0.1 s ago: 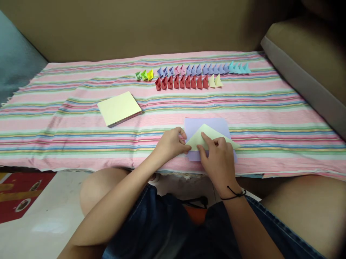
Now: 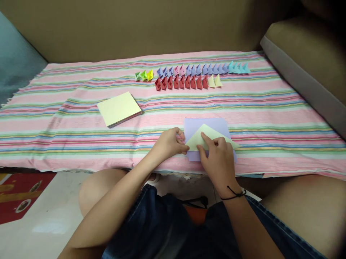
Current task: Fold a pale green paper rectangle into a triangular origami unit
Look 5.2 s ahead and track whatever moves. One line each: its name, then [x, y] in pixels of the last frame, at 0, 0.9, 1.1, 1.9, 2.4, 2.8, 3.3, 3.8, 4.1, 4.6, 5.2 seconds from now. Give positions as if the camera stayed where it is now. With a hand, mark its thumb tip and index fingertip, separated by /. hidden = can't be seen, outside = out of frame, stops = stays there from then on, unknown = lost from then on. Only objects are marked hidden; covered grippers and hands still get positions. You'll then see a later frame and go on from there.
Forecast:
pale green paper sheet: [207, 140] [207, 140] [207, 140] [206, 139] [196, 140] [196, 139] [198, 139] stops
left hand: [190, 150]/[184, 139] [195, 146]/[187, 152] [192, 150]/[190, 154] [191, 145]/[184, 150] [181, 140]/[177, 145] [190, 144]/[200, 140] stops
right hand: [201, 145]/[202, 134] [200, 145]/[202, 134] [200, 145]/[202, 133] [200, 145]/[202, 133] [192, 148]/[190, 137] [197, 149]/[194, 146] [220, 150]/[216, 143] [228, 145]/[223, 139] [231, 143]/[224, 139] [236, 143]/[228, 139] [233, 145]/[226, 140]

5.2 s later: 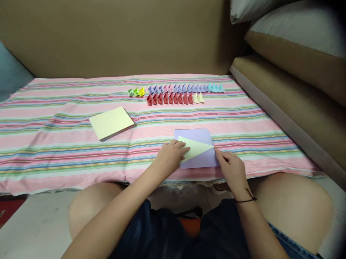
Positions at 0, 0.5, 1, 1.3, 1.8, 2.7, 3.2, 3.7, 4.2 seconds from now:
pale green paper sheet: [189, 150] [186, 149] [187, 148] [187, 145] [193, 147] [199, 149] [218, 136] [212, 147] [200, 138]
left hand: [182, 156]/[190, 150] [186, 159]/[184, 156] [186, 159]/[184, 156] [184, 143]/[182, 145] [186, 140]/[184, 144] [194, 143]/[190, 146] [179, 137]/[178, 141] [201, 143]/[194, 136] [195, 137]/[191, 138]
right hand: [218, 152]/[213, 149] [198, 155]/[191, 152] [196, 154]/[195, 158] [199, 140]/[196, 143] [215, 139]/[211, 145] [201, 137]/[199, 136] [223, 123]/[221, 124] [211, 135]/[207, 137] [210, 142]/[207, 149]

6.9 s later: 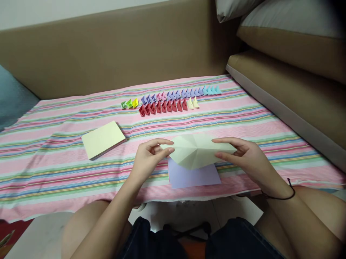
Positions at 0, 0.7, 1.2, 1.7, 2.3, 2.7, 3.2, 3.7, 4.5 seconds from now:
pale green paper sheet: [195, 150] [194, 153] [196, 149] [195, 152] [197, 150] [198, 165] [198, 178] [206, 173] [183, 144]
left hand: [174, 149]/[173, 144] [176, 151]/[173, 147] [177, 152]/[176, 141] [176, 149]/[173, 139] [182, 154]/[181, 147] [189, 159]/[185, 155] [189, 173]/[186, 175] [193, 176]/[190, 168] [189, 155]/[196, 151]
right hand: [215, 154]/[213, 141] [214, 153]/[211, 142] [215, 151]/[213, 139] [212, 158]/[209, 143] [214, 150]/[211, 147] [210, 151]/[208, 154] [207, 152]/[206, 155] [203, 160]/[202, 161] [202, 160]/[200, 160]

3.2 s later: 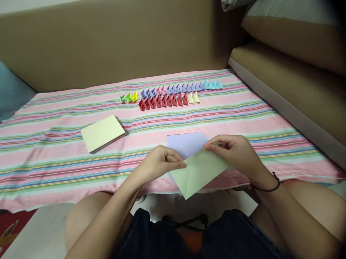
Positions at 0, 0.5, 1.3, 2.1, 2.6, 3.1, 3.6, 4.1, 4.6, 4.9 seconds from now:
pale green paper sheet: [197, 170] [205, 166] [182, 138] [186, 144] [198, 165] [198, 146] [188, 144] [175, 137] [155, 127] [159, 131]
left hand: [188, 166]/[185, 168] [191, 168]/[189, 161] [188, 148]/[195, 145] [194, 150]/[196, 159] [202, 174]/[197, 184] [190, 150]/[189, 146] [193, 154]/[186, 140] [179, 140]/[163, 123] [161, 131]/[152, 123] [163, 133]/[162, 130]
right hand: [206, 146]/[206, 149] [202, 153]/[201, 154] [201, 153]/[199, 153] [196, 158]/[198, 143] [201, 154]/[197, 145] [208, 149]/[206, 149] [203, 154]/[205, 143] [203, 149]/[203, 141] [192, 161]/[191, 142] [195, 156]/[198, 134]

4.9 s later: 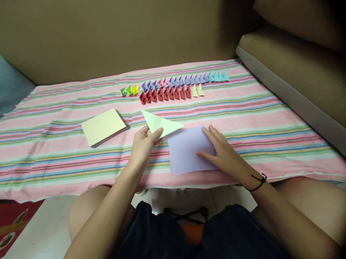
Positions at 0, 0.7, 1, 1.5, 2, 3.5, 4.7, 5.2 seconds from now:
pale green paper sheet: [160, 125] [167, 128] [165, 126] [183, 136] [178, 135] [201, 152] [191, 146] [183, 139]
left hand: [165, 127]/[163, 124] [172, 130]/[170, 127] [169, 128]/[169, 125] [193, 145]/[189, 142] [189, 145]/[183, 143] [197, 155]/[194, 158] [198, 155]/[196, 159] [191, 148]/[188, 153]
right hand: [197, 151]/[202, 128] [198, 146]/[205, 124] [190, 144]/[195, 120] [192, 146]/[193, 141] [210, 139]/[210, 131] [199, 150]/[201, 156] [199, 156]/[201, 161] [212, 147]/[214, 150]

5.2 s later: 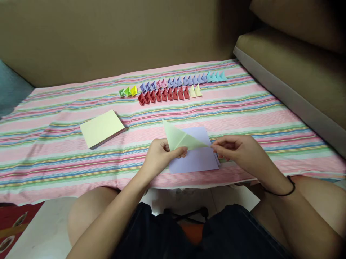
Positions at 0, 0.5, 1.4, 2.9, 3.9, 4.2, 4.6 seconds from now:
pale green paper sheet: [181, 140] [189, 148] [196, 145] [198, 171] [193, 179] [193, 176] [197, 168]
left hand: [189, 149]/[186, 153] [194, 161]/[194, 162] [193, 154]/[187, 143] [194, 152]/[185, 154] [200, 162]/[196, 166] [198, 161]/[194, 165] [192, 156]/[192, 161]
right hand: [210, 147]/[212, 151] [198, 156]/[197, 158] [202, 155]/[203, 153] [195, 165]/[200, 171] [201, 157]/[200, 160] [208, 150]/[206, 149] [207, 149]/[207, 153]

